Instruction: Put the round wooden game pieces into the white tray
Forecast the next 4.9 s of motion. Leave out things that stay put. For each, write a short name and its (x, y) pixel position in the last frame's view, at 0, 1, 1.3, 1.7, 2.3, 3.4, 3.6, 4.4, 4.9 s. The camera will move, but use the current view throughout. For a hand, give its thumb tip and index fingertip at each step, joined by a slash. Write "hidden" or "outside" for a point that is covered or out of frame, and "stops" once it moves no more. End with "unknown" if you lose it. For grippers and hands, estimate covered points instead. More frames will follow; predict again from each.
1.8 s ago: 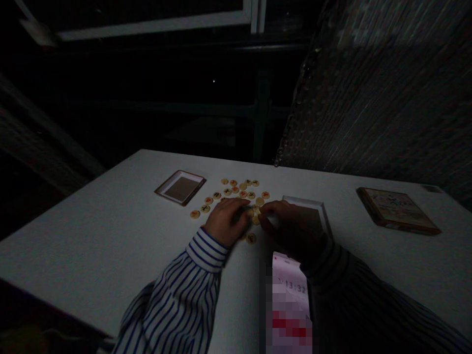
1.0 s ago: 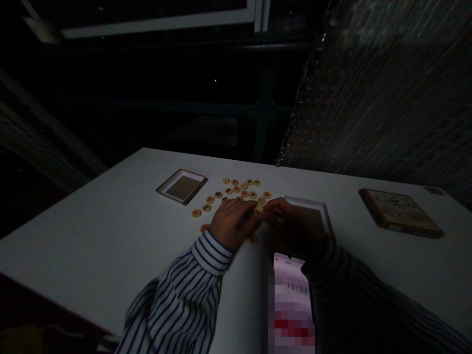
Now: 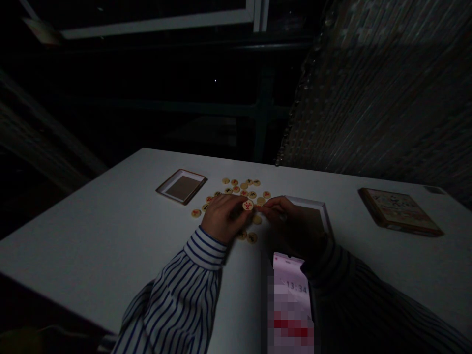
round wooden piece with red character: (248, 206) (242, 217) (243, 220) (243, 221) (243, 221) (243, 221) (243, 221) hidden hidden
round wooden piece with red character: (257, 219) (257, 219) (257, 219) (257, 219) (257, 219) (257, 219) (257, 219) (250, 210) (252, 207)
left hand: (249, 211)/(249, 201) (243, 220)/(243, 214) (242, 222)/(242, 217) (242, 224)/(243, 218) (244, 222)/(246, 213) (241, 212)/(243, 203) (241, 212)/(243, 203) (248, 219)/(250, 203) (252, 214)/(251, 204)
right hand: (266, 211)/(266, 210) (262, 208)/(260, 208) (258, 214)/(257, 212) (260, 216)/(259, 216) (260, 219)/(260, 218) (261, 223)/(259, 219) (260, 222)/(259, 219) (257, 212)/(255, 208) (258, 210)/(255, 205)

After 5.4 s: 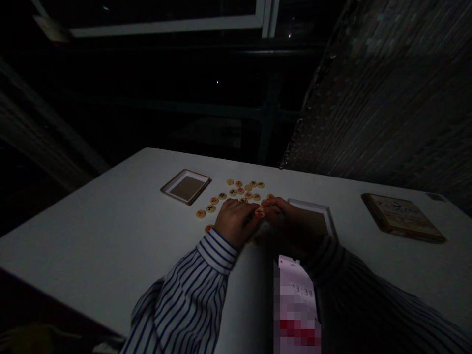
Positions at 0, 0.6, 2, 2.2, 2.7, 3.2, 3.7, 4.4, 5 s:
round wooden piece with red character: (260, 211) (260, 210) (267, 221) stops
round wooden piece with black character: (255, 215) (255, 215) (255, 215) (255, 215) (255, 215) (255, 214) (257, 207) (254, 197) (255, 201)
left hand: (260, 216)/(259, 208) (258, 211)/(258, 205) (255, 220)/(255, 212) (256, 220)/(255, 212) (257, 218)/(256, 211) (258, 219)/(256, 211) (261, 211)/(259, 202) (255, 200)/(254, 195) (252, 199)/(256, 202)
right hand: (266, 211)/(263, 207) (268, 210)/(263, 206) (270, 220)/(272, 217) (270, 222)/(273, 218) (275, 212)/(274, 203) stops

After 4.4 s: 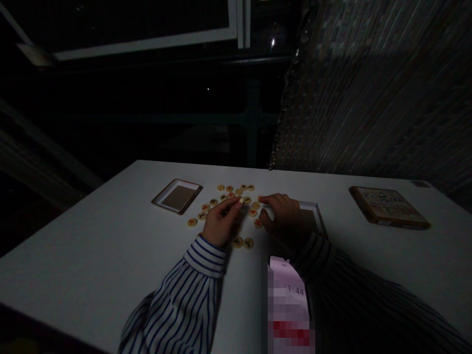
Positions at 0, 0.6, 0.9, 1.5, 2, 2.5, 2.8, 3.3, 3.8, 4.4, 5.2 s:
round wooden piece with black character: (241, 201) (242, 204) (244, 206) (249, 209) (251, 213) (252, 212) (256, 213) (278, 208) (283, 216) (284, 217) (286, 219)
left hand: (241, 203)/(242, 198) (238, 202)/(244, 205) (240, 203)/(245, 205) (246, 206)/(248, 208) (247, 208)/(246, 204) (248, 209)/(245, 204) (254, 209)/(251, 204) (276, 205)/(272, 201) (282, 213)/(278, 210) (282, 214)/(277, 211) (284, 216)/(280, 213)
right hand: (264, 211)/(261, 202) (262, 212)/(259, 204) (259, 211)/(255, 206) (256, 210)/(252, 208) (257, 211)/(254, 211) (263, 206)/(258, 208) (282, 204)/(276, 203) (292, 206)/(284, 206) (296, 208)/(291, 209) (287, 217)/(285, 214) (289, 217)/(285, 214)

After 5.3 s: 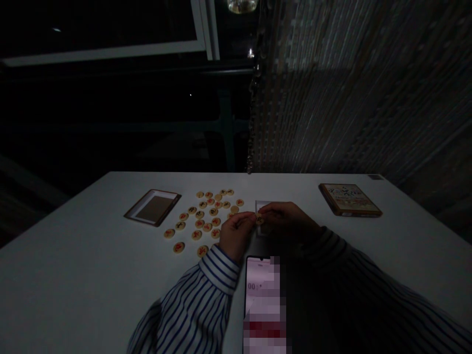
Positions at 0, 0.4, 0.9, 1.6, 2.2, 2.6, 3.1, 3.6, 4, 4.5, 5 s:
left hand: (257, 217)/(255, 215) (257, 216)/(254, 215) (256, 216)/(253, 215) (256, 217)/(252, 215) (254, 217)/(252, 215) (255, 225)/(257, 219) (256, 231)/(259, 221) stops
right hand: (262, 218)/(258, 215) (263, 217)/(258, 213) (262, 217)/(259, 214) (260, 224)/(256, 212) (262, 224)/(258, 212) (266, 220)/(262, 213) (263, 226)/(265, 224) (263, 227)/(264, 226) (262, 227)/(263, 228) (265, 229)/(261, 227) (265, 230)/(262, 228)

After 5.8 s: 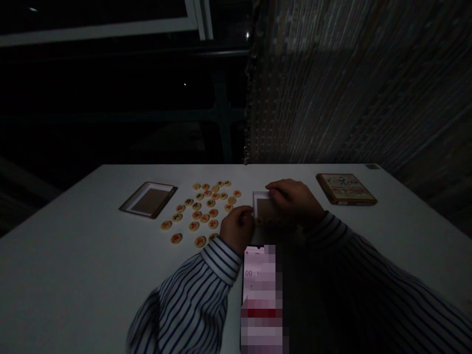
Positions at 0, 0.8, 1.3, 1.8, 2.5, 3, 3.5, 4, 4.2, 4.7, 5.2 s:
round wooden piece with black character: (223, 196) hidden hidden hidden hidden (225, 182) (233, 177) (248, 188) (252, 199) (253, 206) (253, 205)
left hand: (250, 217)/(252, 209) (230, 199)/(227, 196) (221, 169)/(220, 169) (224, 193)/(223, 190) (224, 199)/(226, 194) (225, 184)/(226, 179) (233, 181)/(234, 173) (249, 194)/(249, 184) (253, 204)/(253, 193) (254, 211)/(253, 201) (255, 212)/(252, 202)
right hand: (273, 191)/(265, 189) (285, 185)/(274, 182) (275, 185)/(267, 184) (253, 181)/(248, 179) (256, 181)/(251, 178) (256, 181)/(251, 178) (261, 182)/(255, 179) (274, 186)/(267, 183) (274, 189)/(266, 187) (268, 196)/(261, 196) (261, 205)/(256, 202)

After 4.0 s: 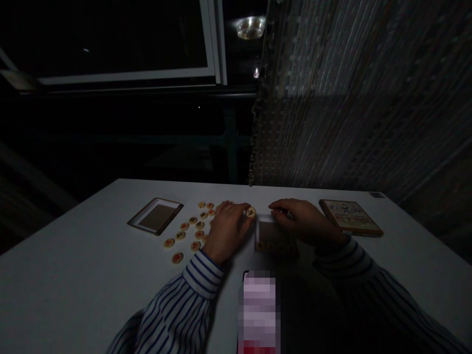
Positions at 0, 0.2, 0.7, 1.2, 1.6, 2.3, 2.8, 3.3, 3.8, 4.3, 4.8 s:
round wooden piece with black character: (251, 212) (254, 223) (255, 230) stops
left hand: (251, 218)/(252, 208) (255, 228)/(255, 217) (256, 235)/(255, 224) (256, 237)/(254, 226) (257, 238)/(257, 226) (253, 231)/(254, 228) stops
right hand: (276, 212)/(269, 208) (275, 214)/(268, 211) (270, 221)/(263, 220) (263, 229)/(258, 226) stops

